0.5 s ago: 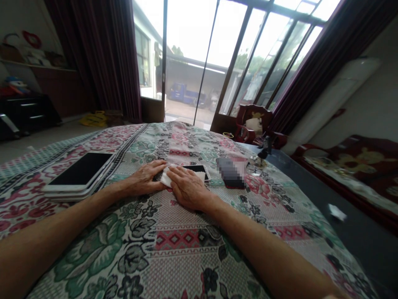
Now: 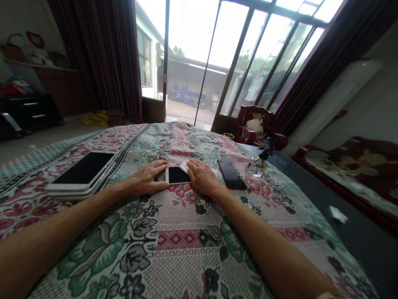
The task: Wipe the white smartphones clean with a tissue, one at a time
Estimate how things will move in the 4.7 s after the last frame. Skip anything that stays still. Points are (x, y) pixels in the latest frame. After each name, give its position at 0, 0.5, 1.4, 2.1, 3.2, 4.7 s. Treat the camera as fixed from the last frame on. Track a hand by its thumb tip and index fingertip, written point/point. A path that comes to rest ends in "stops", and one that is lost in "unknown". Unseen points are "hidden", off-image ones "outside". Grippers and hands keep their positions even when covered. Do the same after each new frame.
white tissue: (185, 168) (171, 174) (171, 173) (193, 172) (170, 173) (177, 179)
right hand: (188, 170)/(185, 164) (175, 178)/(169, 170) (176, 176)/(170, 170) (196, 175)/(192, 167) (174, 176)/(169, 168) (182, 184)/(174, 176)

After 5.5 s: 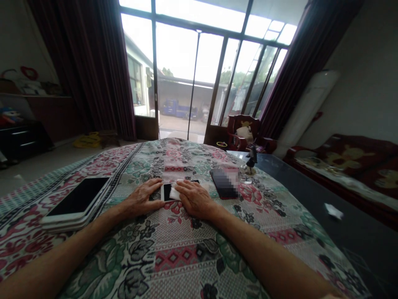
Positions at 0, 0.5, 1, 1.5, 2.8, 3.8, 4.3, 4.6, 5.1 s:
white tissue: (176, 192) (185, 184) (171, 193) (180, 189) (168, 195) (167, 193) (165, 191) (165, 192) (201, 188)
right hand: (181, 195)/(173, 188) (188, 186)/(184, 180) (175, 198)/(168, 191) (183, 191)/(179, 185) (172, 198)/(168, 194) (172, 198)/(166, 193) (169, 193)/(164, 190) (169, 194)/(164, 190) (191, 188)/(187, 183)

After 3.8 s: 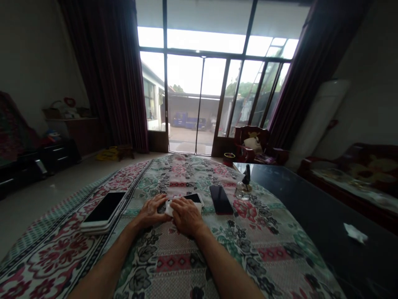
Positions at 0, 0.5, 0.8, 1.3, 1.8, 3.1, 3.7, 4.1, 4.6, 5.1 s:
white tissue: (170, 208) (168, 205) (168, 206) (199, 203) (192, 207) (192, 210) (210, 208) (191, 207) (191, 205) (189, 203)
right hand: (174, 212)/(169, 208) (172, 207)/(167, 204) (171, 209)/(168, 204) (191, 203)/(188, 198) (171, 209)/(167, 208) (170, 214)/(167, 213) (190, 200)/(187, 200) (170, 214)/(165, 213) (183, 217)/(176, 216) (171, 204)/(164, 203)

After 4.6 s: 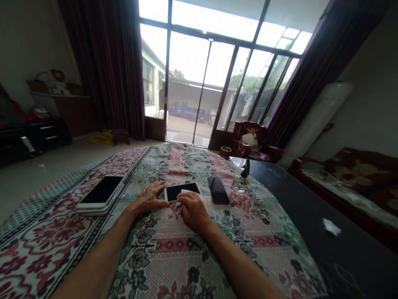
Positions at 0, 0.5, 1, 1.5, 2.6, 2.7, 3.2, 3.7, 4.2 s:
white tissue: (190, 194) (188, 191) (188, 197) (189, 198) (185, 195) (187, 194) (202, 192) (191, 193) (205, 193)
right hand: (182, 204)/(175, 203) (169, 191)/(163, 189) (170, 202)/(164, 199) (169, 203)/(165, 200) (166, 197)/(162, 190) (166, 196)/(161, 190) (186, 191)/(182, 185) (172, 195)/(167, 192) (189, 191)/(183, 188)

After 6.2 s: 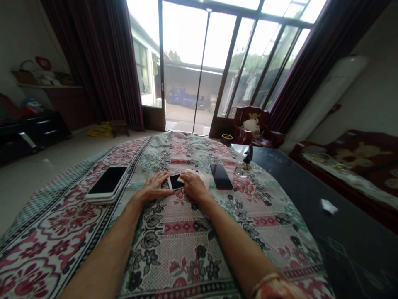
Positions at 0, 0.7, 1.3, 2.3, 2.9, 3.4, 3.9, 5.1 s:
white tissue: (201, 178) (193, 183) (197, 183) (210, 184) (213, 185) (214, 186) (215, 186) (196, 180)
left hand: (173, 192)/(171, 176) (172, 192)/(171, 176) (171, 192)/(171, 176) (173, 190)/(170, 176) (170, 194)/(168, 179) (160, 196)/(162, 179) (179, 191)/(180, 179) (178, 181)/(182, 170)
right hand: (185, 180)/(177, 180) (176, 190)/(168, 187) (179, 188)/(171, 186) (193, 183)/(188, 177) (197, 181)/(192, 177) (199, 180)/(193, 175) (200, 179)/(194, 175) (196, 166)/(192, 166)

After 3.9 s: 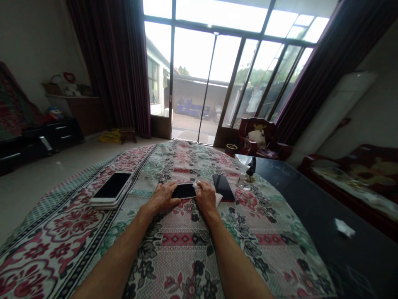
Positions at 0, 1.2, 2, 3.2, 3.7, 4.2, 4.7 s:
white smartphone: (183, 191) (185, 183) (178, 183) (177, 182) (177, 183) (179, 181) (180, 184)
white tissue: (216, 197) (197, 189) (181, 195) (178, 199) (178, 197) (177, 199) (187, 188)
left hand: (180, 200)/(182, 188) (179, 190)/(183, 178) (183, 181)/(183, 171) (180, 180)/(184, 173) (182, 181)/(184, 173) (182, 181)/(183, 172) (185, 185)/(187, 174)
right hand: (202, 189)/(196, 184) (197, 175)/(193, 175) (187, 177)/(183, 173) (183, 180)/(183, 181) (186, 177)/(185, 177) (185, 178)/(183, 178) (194, 171)/(193, 171)

